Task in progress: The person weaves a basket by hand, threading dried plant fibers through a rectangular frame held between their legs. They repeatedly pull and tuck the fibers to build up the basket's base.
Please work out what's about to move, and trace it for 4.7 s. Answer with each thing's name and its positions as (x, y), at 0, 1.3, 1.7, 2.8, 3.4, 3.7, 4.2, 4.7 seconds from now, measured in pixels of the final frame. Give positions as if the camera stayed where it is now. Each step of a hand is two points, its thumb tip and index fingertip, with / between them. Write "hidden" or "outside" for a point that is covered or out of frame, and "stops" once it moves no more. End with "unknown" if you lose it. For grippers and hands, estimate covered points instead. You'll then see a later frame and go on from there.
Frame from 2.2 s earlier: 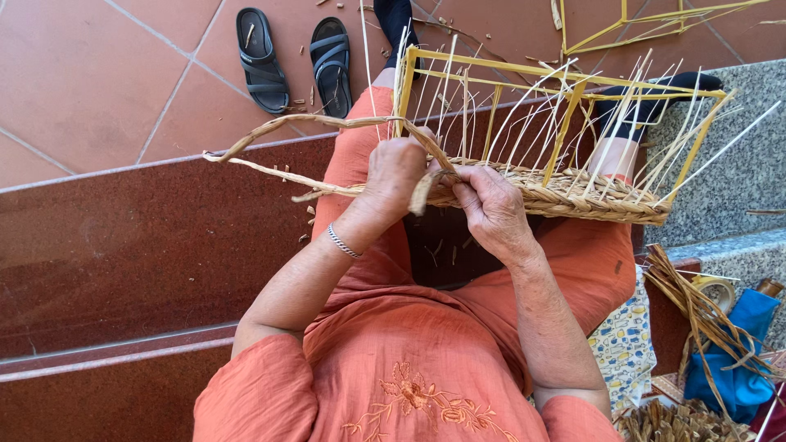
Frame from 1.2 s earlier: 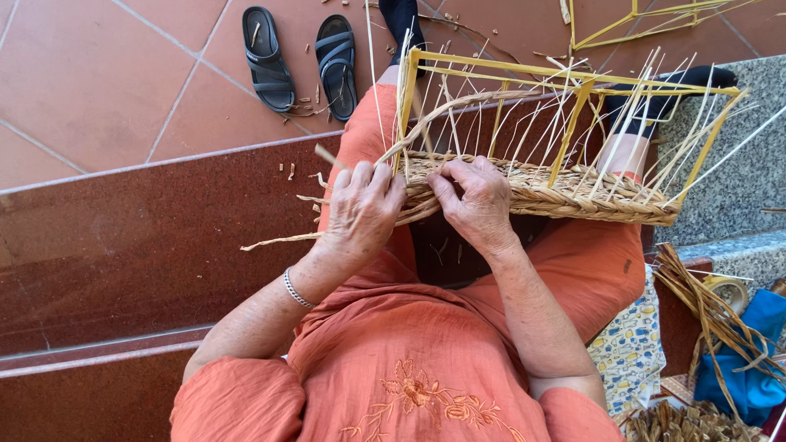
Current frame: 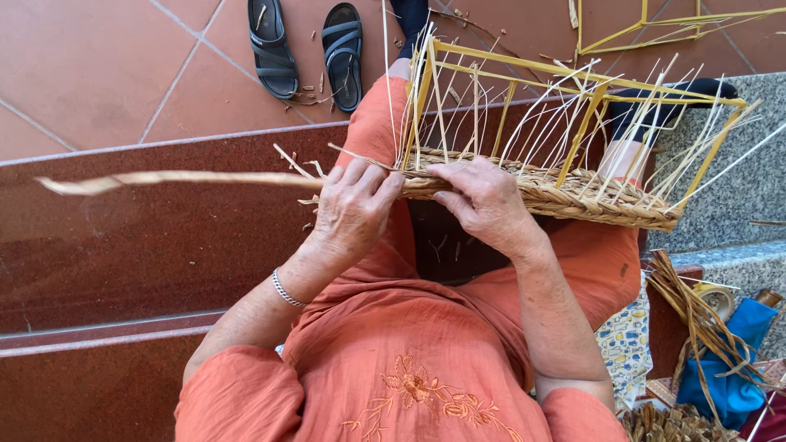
woven basket with yellow rectangular frame: (561, 153) (559, 154) (559, 154) (548, 148) (543, 151) (543, 151) (533, 149) (556, 151)
left hand: (393, 192)/(398, 178) (396, 175)/(388, 157) (385, 178)/(381, 172) (408, 150)/(408, 127) (418, 127)/(432, 115) (381, 145)/(399, 126) (345, 115)/(358, 144) (339, 97)/(364, 117)
right hand: (441, 193)/(435, 171) (418, 182)/(427, 169) (428, 166)/(441, 165) (412, 155)/(437, 126) (394, 160)/(397, 152) (398, 147)/(407, 149) (372, 128)/(386, 136) (389, 131)/(401, 123)

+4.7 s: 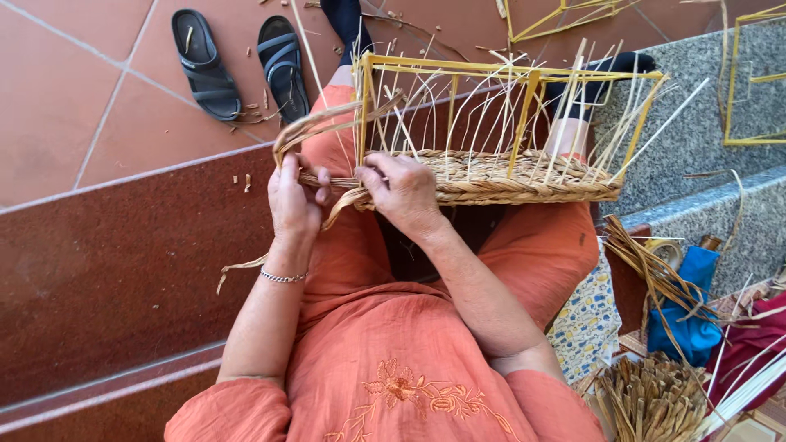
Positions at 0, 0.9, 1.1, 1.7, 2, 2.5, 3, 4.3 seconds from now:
woven basket with yellow rectangular frame: (497, 141) (475, 145) (476, 142) (489, 95) (502, 91) (511, 182) (485, 194) (493, 194)
left hand: (279, 116)/(308, 133) (307, 182)/(297, 180) (324, 150)/(314, 147) (343, 132)/(299, 86) (416, 149)/(361, 67) (424, 245)/(380, 188) (402, 257)/(363, 202) (400, 254)/(359, 215)
right hand: (334, 145)/(346, 135) (348, 166)/(349, 137) (339, 174)/(346, 142) (467, 104)/(470, 67) (652, 149)/(656, 101) (592, 260)/(638, 231) (558, 268)/(567, 258) (564, 269)/(575, 258)

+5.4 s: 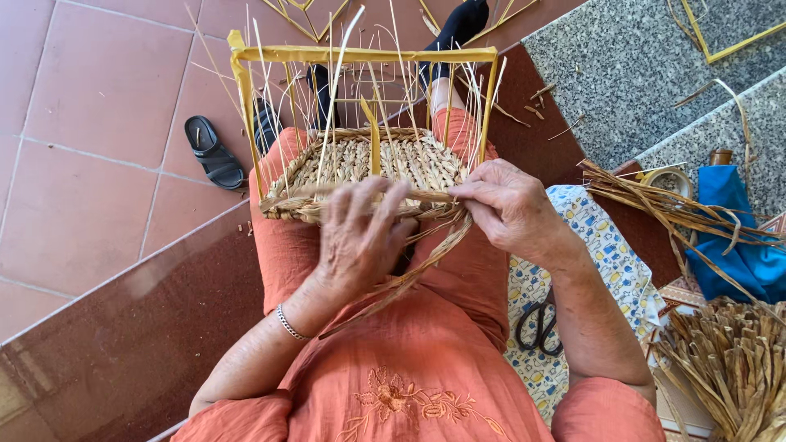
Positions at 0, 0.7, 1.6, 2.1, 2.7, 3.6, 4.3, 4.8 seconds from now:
left hand: (419, 227)/(406, 187) (421, 256)/(450, 231) (445, 181)/(426, 163) (435, 263)/(433, 231) (386, 246)/(395, 216) (382, 183)/(393, 186) (344, 214)/(346, 206) (367, 250)/(360, 229)
right hand: (464, 201)/(453, 190) (451, 180)/(442, 166) (453, 203)/(448, 189) (433, 204)/(434, 194) (431, 191)/(443, 160) (427, 191)/(428, 183) (404, 195)/(411, 199) (388, 192)/(374, 182)

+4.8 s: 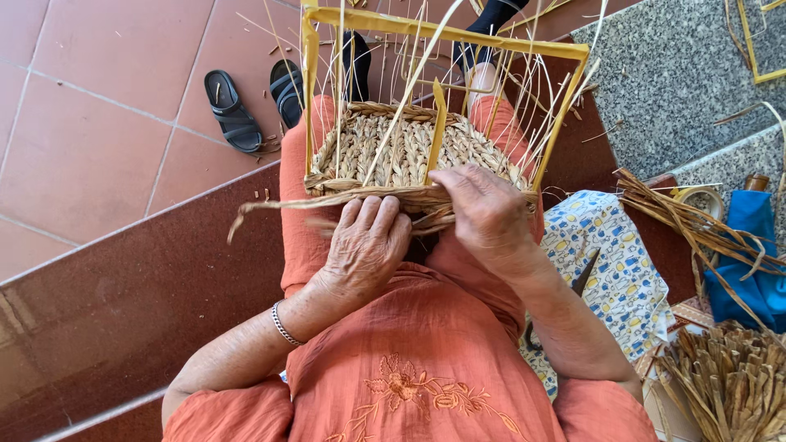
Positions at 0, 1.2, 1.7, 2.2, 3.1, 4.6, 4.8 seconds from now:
woven basket with yellow rectangular frame: (427, 129) (430, 119) (430, 124) (430, 129) (453, 125) (433, 154) (430, 152)
dried fiber strand: hidden hidden hidden hidden hidden (321, 286) (286, 262)
left hand: (408, 238)/(405, 215) (419, 163)/(425, 113) (405, 202)/(407, 162) (393, 183)/(387, 220) (366, 186)/(367, 176) (159, 302)/(145, 284) (398, 259)/(395, 246)
right hand: (440, 180)/(429, 168) (437, 187)/(433, 179) (416, 169)/(436, 164) (422, 167)/(440, 173) (595, 152)/(594, 148) (462, 215)/(460, 202) (461, 207)/(455, 195)

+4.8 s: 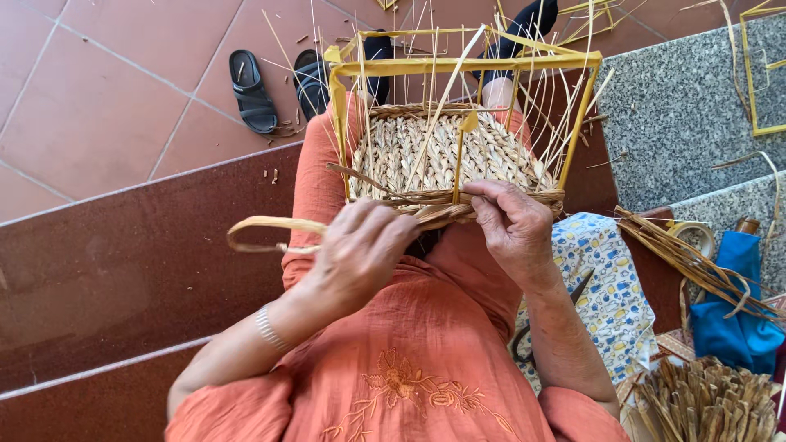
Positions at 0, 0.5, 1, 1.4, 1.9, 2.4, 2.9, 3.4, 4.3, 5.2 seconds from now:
woven basket with yellow rectangular frame: (454, 138) (455, 136) (454, 140) (454, 140) (454, 141) (459, 133) (463, 110) (460, 116) (456, 120) (463, 143)
dried fiber strand: (301, 225) (322, 211) (319, 199) (308, 251) (304, 231) (319, 220) (329, 180) hidden hidden hidden
left hand: (411, 236)/(412, 221) (399, 241)/(405, 220) (373, 200)/(379, 182) (417, 209)/(411, 192) (398, 246)/(408, 224) (376, 207)/(368, 198) (376, 165)/(364, 160) (360, 157)/(355, 136) (347, 153)/(360, 146) (372, 232)/(366, 218)
right hand: (475, 198)/(471, 185) (459, 195)/(453, 188) (447, 221)/(437, 196) (451, 207)/(444, 198) (433, 207)/(426, 201) (419, 188)/(435, 196) (430, 150)/(443, 153) (427, 160)/(440, 165) (418, 154)/(432, 160) (441, 169)/(446, 171)

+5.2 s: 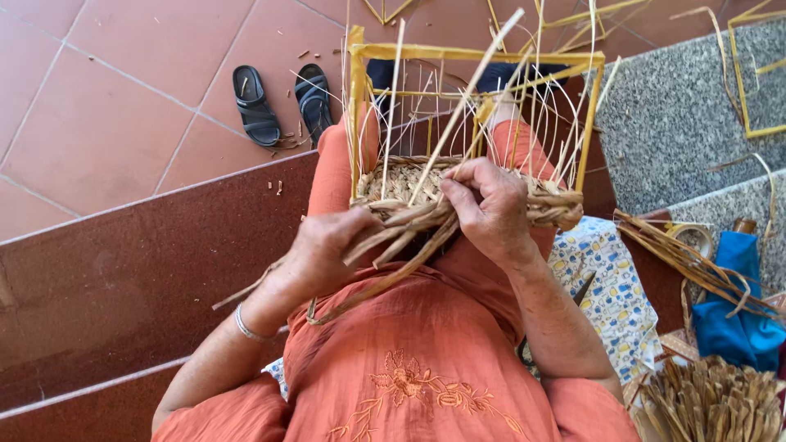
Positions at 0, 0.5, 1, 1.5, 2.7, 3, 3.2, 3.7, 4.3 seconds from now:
woven basket with yellow rectangular frame: (467, 153) (448, 142) (442, 139) (486, 143) (456, 132) stops
dried fiber strand: hidden hidden (750, 276) (456, 293) (469, 223) hidden hidden hidden hidden
left hand: (381, 241)/(375, 228) (345, 203)/(333, 193) (338, 200)/(330, 192) (446, 319)/(447, 262) (426, 209)/(424, 195) (413, 227)/(431, 192) (423, 269)/(435, 221) (402, 195)/(397, 126) (405, 174)/(401, 175)
right hand: (446, 179)/(451, 181) (663, 189)/(668, 186) (674, 226)/(673, 225) (472, 313)/(482, 302) (444, 210)/(455, 203) (444, 179)/(456, 167) (429, 178)/(424, 166) (427, 194)/(423, 176) (437, 188)/(429, 179)

